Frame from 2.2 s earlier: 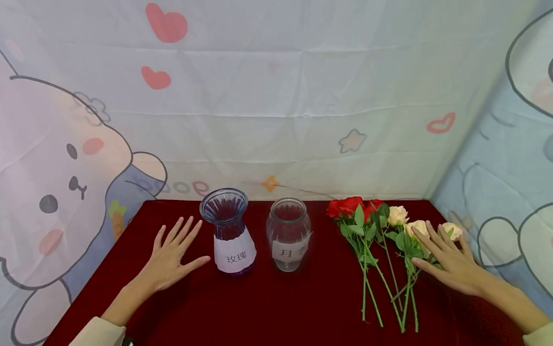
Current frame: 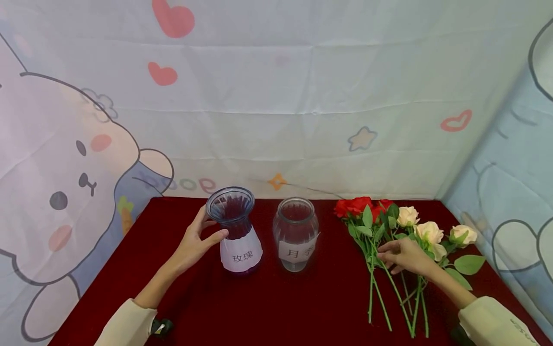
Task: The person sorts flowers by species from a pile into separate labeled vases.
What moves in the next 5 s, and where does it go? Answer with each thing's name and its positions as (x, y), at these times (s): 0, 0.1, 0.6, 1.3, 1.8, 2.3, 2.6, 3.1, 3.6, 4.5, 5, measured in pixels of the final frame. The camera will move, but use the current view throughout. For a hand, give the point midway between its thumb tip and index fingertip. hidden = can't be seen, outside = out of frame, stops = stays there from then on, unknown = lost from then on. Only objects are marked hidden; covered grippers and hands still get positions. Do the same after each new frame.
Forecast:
red rose with leafy stem: (371, 240) (372, 240) (374, 233) (391, 207) (400, 191) (404, 192) (398, 211) (407, 186) (418, 178) (423, 155) (420, 147)
red rose with leafy stem: (375, 240) (375, 240) (375, 240) (381, 222) (384, 215) (386, 214) (382, 220) (383, 215) (384, 211) (382, 209) (360, 268)
left hand: (223, 212) (223, 211) (219, 203) stops
right hand: (370, 250) (370, 251) (372, 244) (382, 216) (391, 204) (393, 204) (388, 212) (397, 197) (406, 185) (405, 171) (390, 165)

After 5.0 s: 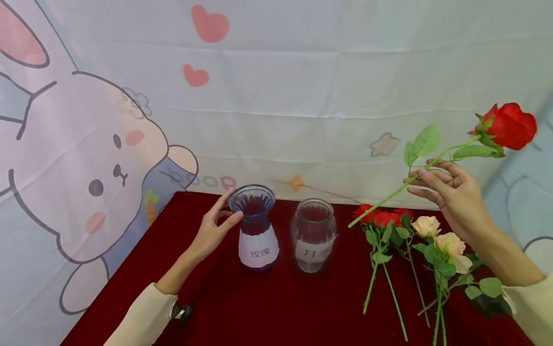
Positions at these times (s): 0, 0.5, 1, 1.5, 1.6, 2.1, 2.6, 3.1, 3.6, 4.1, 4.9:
red rose with leafy stem: (445, 154) (425, 160) (391, 167) (355, 169) (349, 168) (325, 171) (294, 183) (275, 196) stops
right hand: (413, 171) (393, 172) (360, 175) (329, 178) (324, 178) (299, 181) (275, 194) (276, 201) (314, 196) (364, 213) (378, 243)

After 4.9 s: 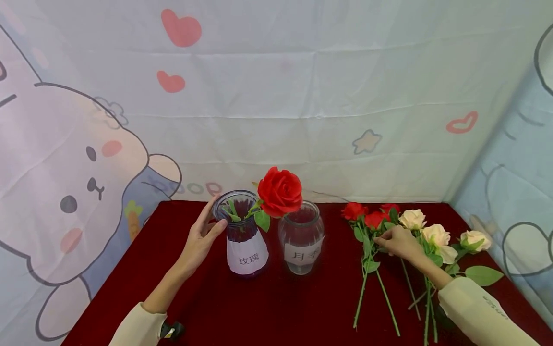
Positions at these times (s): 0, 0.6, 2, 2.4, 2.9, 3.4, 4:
red rose with leafy stem: (369, 258) (366, 255) (387, 215) (394, 206) (401, 189) (386, 172) (344, 169)
right hand: (367, 240) (361, 239) (388, 195) (404, 192) (412, 183) (402, 167) (368, 160)

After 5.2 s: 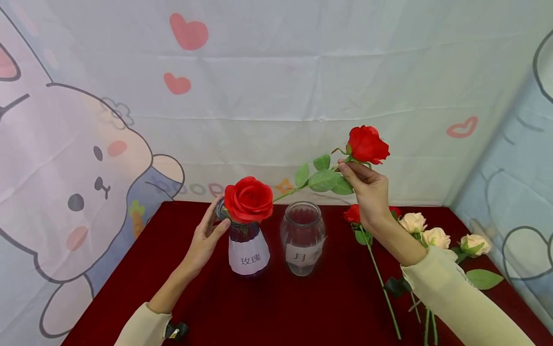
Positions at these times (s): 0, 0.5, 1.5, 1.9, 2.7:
red rose with leafy stem: (319, 177) (313, 174) (286, 177) (286, 172) (285, 163)
right hand: (335, 165) (329, 162) (294, 172) (292, 162) (290, 147)

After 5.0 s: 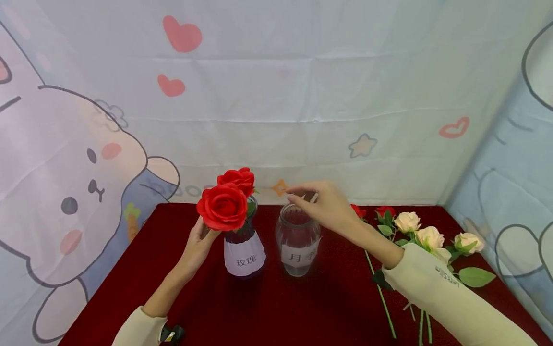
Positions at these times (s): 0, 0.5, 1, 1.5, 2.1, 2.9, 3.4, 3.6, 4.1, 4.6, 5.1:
red rose with leafy stem: (369, 259) (369, 259) (369, 259) (369, 259) (367, 256) (364, 254) (367, 243) (367, 235) (381, 206) (381, 197) (376, 187)
right hand: (285, 196) (339, 198) (354, 214) (354, 234) (355, 244) (352, 243) (358, 228) (361, 221) (374, 201) (381, 192) (370, 187)

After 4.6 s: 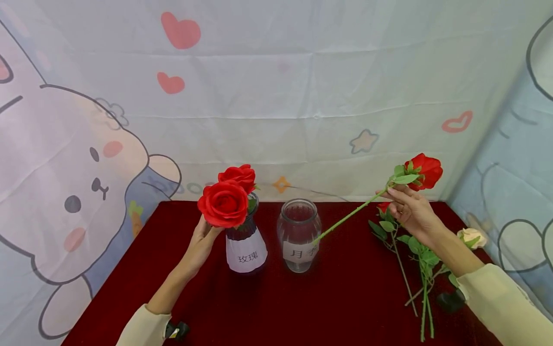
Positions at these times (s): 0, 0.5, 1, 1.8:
red rose with leafy stem: (383, 193) (378, 183) (360, 178) (331, 160)
right hand: (382, 188) (372, 184) (356, 180) (326, 166)

